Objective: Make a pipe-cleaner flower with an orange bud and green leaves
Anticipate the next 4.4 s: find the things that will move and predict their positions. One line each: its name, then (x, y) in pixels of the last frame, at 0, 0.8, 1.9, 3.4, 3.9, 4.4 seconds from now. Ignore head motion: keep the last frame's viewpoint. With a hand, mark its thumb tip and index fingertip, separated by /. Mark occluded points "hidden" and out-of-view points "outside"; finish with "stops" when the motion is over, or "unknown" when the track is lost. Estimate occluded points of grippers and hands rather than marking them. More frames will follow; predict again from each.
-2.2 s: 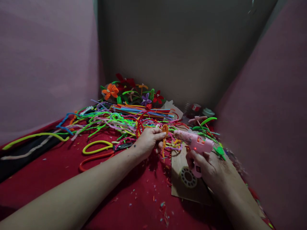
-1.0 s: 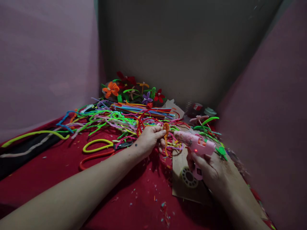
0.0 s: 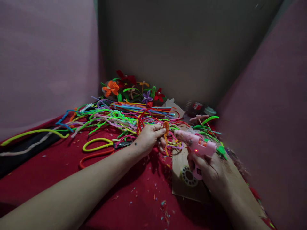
left hand: (168, 130)/(167, 133) (167, 130)/(167, 134) (168, 131)/(167, 135) (169, 136)/(168, 141) (170, 133)/(167, 139) (173, 133)/(168, 138)

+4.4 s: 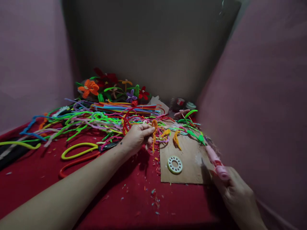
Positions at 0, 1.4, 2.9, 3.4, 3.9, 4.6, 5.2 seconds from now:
orange pipe-cleaner petal: (154, 129) (156, 134) (159, 134) stops
orange pipe-cleaner loop: (175, 140) (178, 140) (165, 135) (165, 135) (164, 135) stops
left hand: (157, 129)/(153, 134) (157, 133)/(154, 138) (160, 133)/(158, 137) stops

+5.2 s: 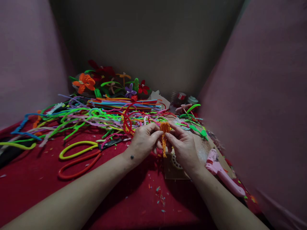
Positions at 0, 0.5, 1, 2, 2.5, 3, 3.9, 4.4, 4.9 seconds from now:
orange pipe-cleaner petal: (164, 131) (164, 130) (165, 131) (166, 133) (167, 135) (167, 133) (168, 130) stops
left hand: (164, 132)/(163, 135) (162, 130)/(162, 132) (164, 132)/(163, 134) (162, 131)/(165, 131) (163, 134)/(168, 132) (163, 133)/(167, 132) (162, 132)/(164, 115) (165, 136)/(167, 133) (163, 136)/(166, 136)
right hand: (165, 133)/(165, 122) (164, 134)/(166, 137) (163, 136)/(162, 136) (167, 139)/(163, 142) (167, 140)/(163, 143) (166, 136)/(163, 139) (175, 134)/(168, 133) (180, 135)/(173, 130) (180, 137)/(171, 131)

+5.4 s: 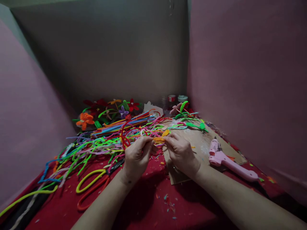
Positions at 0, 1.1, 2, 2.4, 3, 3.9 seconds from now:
orange pipe-cleaner petal: (159, 139) (159, 138) (160, 144) (156, 145) (155, 147) (158, 146)
orange pipe-cleaner loop: (160, 140) (160, 138) (160, 144) (157, 145) (155, 147) (159, 145)
scissors with yellow and red handles: (101, 179) (101, 179) (101, 179) (101, 180) (84, 189) (134, 169)
left hand: (153, 145)/(154, 142) (161, 143)/(158, 144) (108, 164)/(109, 164) (95, 187)/(104, 178) (86, 195)/(97, 181) (137, 173)/(142, 162)
right hand: (167, 142)/(160, 144) (161, 143)/(163, 141) (160, 150)/(162, 146) (157, 150)/(160, 146) (154, 154)/(153, 151) (156, 156)/(153, 153)

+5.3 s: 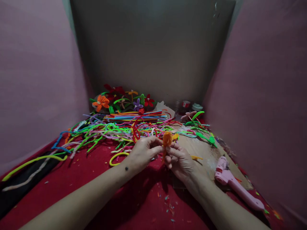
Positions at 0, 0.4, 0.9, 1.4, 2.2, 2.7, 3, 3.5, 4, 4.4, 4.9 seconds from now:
left hand: (165, 148)/(167, 149) (164, 148)/(164, 150) (163, 148)/(162, 147) (164, 152)/(165, 156) (158, 146)/(160, 146) (155, 146)/(157, 143) (156, 147)/(158, 143) (157, 146)/(159, 146) (158, 147)/(160, 147) (158, 147)/(160, 147) (158, 147)/(161, 142)
right hand: (167, 147)/(169, 146) (165, 148)/(168, 148) (165, 149)/(167, 147) (166, 151)/(168, 149) (166, 149)/(168, 148) (172, 145)/(169, 144) (171, 146)/(171, 146) (178, 139)/(172, 144) (173, 144)/(173, 145) stops

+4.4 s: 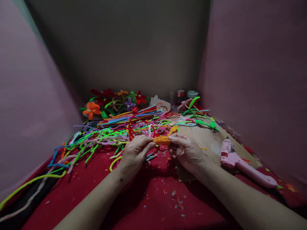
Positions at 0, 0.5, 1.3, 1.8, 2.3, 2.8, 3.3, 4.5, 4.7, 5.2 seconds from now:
orange pipe-cleaner petal: (162, 140) (162, 141) (162, 141) (162, 141) (161, 140) (157, 137) (146, 136) (147, 136) stops
orange pipe-cleaner loop: (163, 141) (163, 141) (163, 142) (163, 142) (162, 140) (158, 137) (147, 136) stops
orange pipe-cleaner loop: (197, 148) (197, 148) (197, 148) (197, 148) (197, 148) (197, 148) (181, 147) (185, 141) (182, 142) (171, 152)
left hand: (155, 144)/(157, 143) (155, 145)/(158, 139) (154, 146)/(158, 142) (154, 146)/(157, 143) (154, 144)/(156, 140) (151, 142)/(152, 141) (144, 140)/(140, 139) (145, 142)/(140, 146) (149, 142)/(149, 142) (176, 151)/(172, 152)
right hand: (170, 138)/(171, 139) (168, 138)/(170, 137) (168, 139)/(169, 138) (168, 139)/(169, 138) (169, 138)/(170, 137) (183, 125)/(183, 125) (184, 145)/(185, 147) (183, 135)/(183, 137) (181, 138)/(184, 140) (171, 149)/(171, 148)

